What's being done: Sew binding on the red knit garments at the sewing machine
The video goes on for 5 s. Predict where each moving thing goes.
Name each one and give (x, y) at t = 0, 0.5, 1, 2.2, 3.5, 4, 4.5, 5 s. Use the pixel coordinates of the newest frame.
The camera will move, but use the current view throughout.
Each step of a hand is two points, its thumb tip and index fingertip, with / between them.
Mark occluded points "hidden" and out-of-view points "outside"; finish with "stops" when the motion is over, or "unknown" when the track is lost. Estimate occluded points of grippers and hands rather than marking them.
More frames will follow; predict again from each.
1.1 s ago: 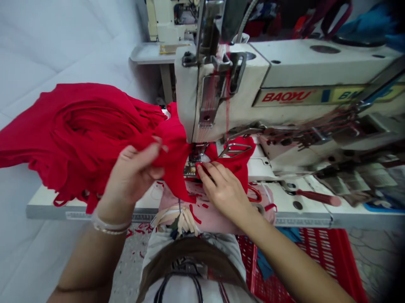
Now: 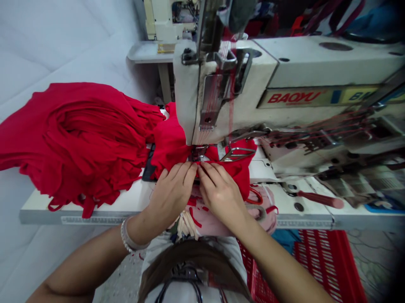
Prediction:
left hand: (189, 179)/(194, 166) (187, 176)/(193, 166) (185, 173)/(194, 163) (150, 196)/(150, 191) (188, 181)/(195, 168) (186, 177)/(195, 165) (186, 174)/(193, 164) (185, 172)/(194, 164)
right hand: (203, 181)/(196, 167) (202, 175)/(195, 164) (202, 170)/(196, 163) (265, 183)/(269, 184) (203, 179)/(199, 167) (202, 177)/(198, 166) (200, 171)/(195, 163) (203, 170)/(195, 163)

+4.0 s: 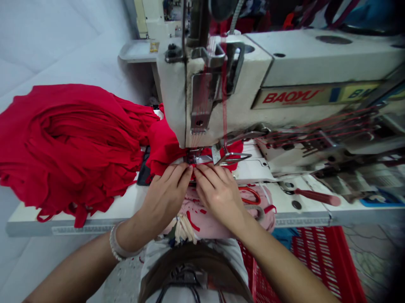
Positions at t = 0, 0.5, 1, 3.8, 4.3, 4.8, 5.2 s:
left hand: (181, 181)/(191, 168) (182, 178)/(189, 167) (180, 176)/(189, 167) (165, 190)/(156, 190) (156, 194)/(142, 188) (102, 171)/(99, 167) (128, 168)/(139, 163)
right hand: (198, 181)/(193, 169) (196, 175)/(190, 166) (198, 173)/(191, 166) (245, 200)/(245, 183) (238, 194)/(229, 188) (264, 193)/(252, 177) (327, 198)/(289, 186)

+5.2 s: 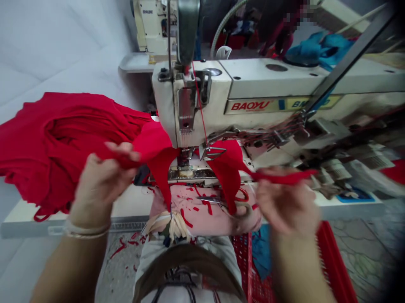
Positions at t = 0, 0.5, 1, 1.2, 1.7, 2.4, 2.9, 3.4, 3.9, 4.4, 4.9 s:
left hand: (129, 161)/(138, 159) (172, 178)/(181, 171) (177, 184)/(183, 178) (176, 183)/(183, 175) (175, 182)/(184, 170) (175, 177)/(182, 168) (176, 175)/(183, 166) (173, 172)/(182, 165) (158, 173)/(143, 167) (99, 158)/(98, 162) (179, 174)/(186, 170)
right hand: (283, 183)/(258, 175) (196, 180)/(189, 171) (194, 182)/(186, 174) (191, 183)/(186, 173) (190, 181)/(185, 170) (189, 174)/(185, 165) (190, 172)/(184, 166) (193, 173)/(184, 165) (231, 184)/(233, 180) (187, 184)/(180, 180) (197, 186)/(192, 179)

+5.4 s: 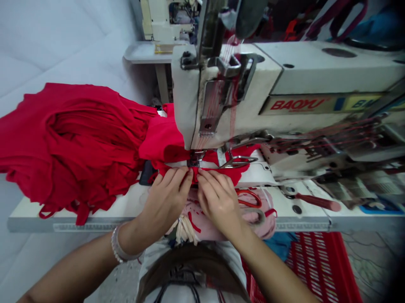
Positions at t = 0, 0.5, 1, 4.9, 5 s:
left hand: (184, 184)/(191, 171) (184, 184)/(193, 171) (184, 180)/(192, 169) (169, 179)/(170, 165) (166, 183)/(167, 166)
right hand: (202, 186)/(196, 177) (200, 185)/(196, 173) (199, 177)/(194, 169) (245, 185)/(238, 172) (244, 193)/(242, 176)

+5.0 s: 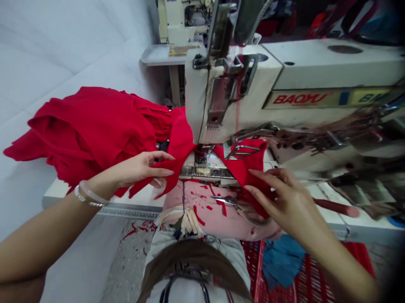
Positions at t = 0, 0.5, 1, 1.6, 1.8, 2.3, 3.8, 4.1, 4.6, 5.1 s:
red knit garment: (181, 145) (179, 148) (181, 146) (181, 141) (181, 143) (180, 145) (179, 142) (180, 141) (180, 145) (178, 136)
left hand: (175, 173)/(176, 159) (146, 175)/(160, 162) (147, 186)/(157, 184) (191, 172)/(196, 165) (191, 177)/(200, 163) (195, 176)/(200, 165) (189, 168)/(201, 162) (189, 168)/(200, 161) (179, 163)/(169, 155) (125, 140)/(135, 141)
right hand: (249, 188)/(249, 172) (257, 196)/(248, 190) (335, 215)/(320, 205) (216, 177)/(212, 168) (210, 177)/(206, 165) (206, 180)/(203, 166) (208, 168)/(200, 160) (211, 169)/(201, 160) (231, 185)/(228, 180) (234, 177)/(231, 171)

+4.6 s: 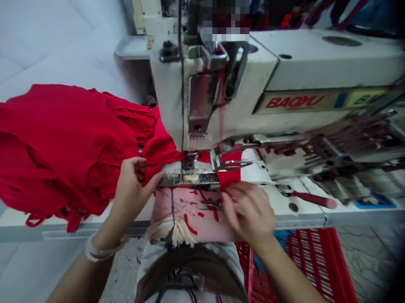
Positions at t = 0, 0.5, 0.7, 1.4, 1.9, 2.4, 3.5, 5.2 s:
red knit garment: (162, 151) (157, 143) (156, 139) (161, 145) (162, 145) (162, 151) (196, 174) hidden
red-handled scissors: (218, 204) (218, 204) (218, 204) (218, 204) (218, 204) (218, 204) (231, 203) (236, 214)
left hand: (162, 171)/(151, 163) (90, 152)/(105, 151) (98, 135)/(125, 127) (178, 185)/(186, 171) (179, 185)/(188, 171) (196, 193)/(195, 180) (216, 191)/(207, 193) unknown
right hand: (220, 192)/(217, 186) (223, 185)/(220, 179) (193, 187)/(185, 177) (194, 188)/(192, 173) (195, 188)/(192, 174) (218, 184)/(213, 181) (244, 210)/(233, 199) (233, 224)/(240, 226)

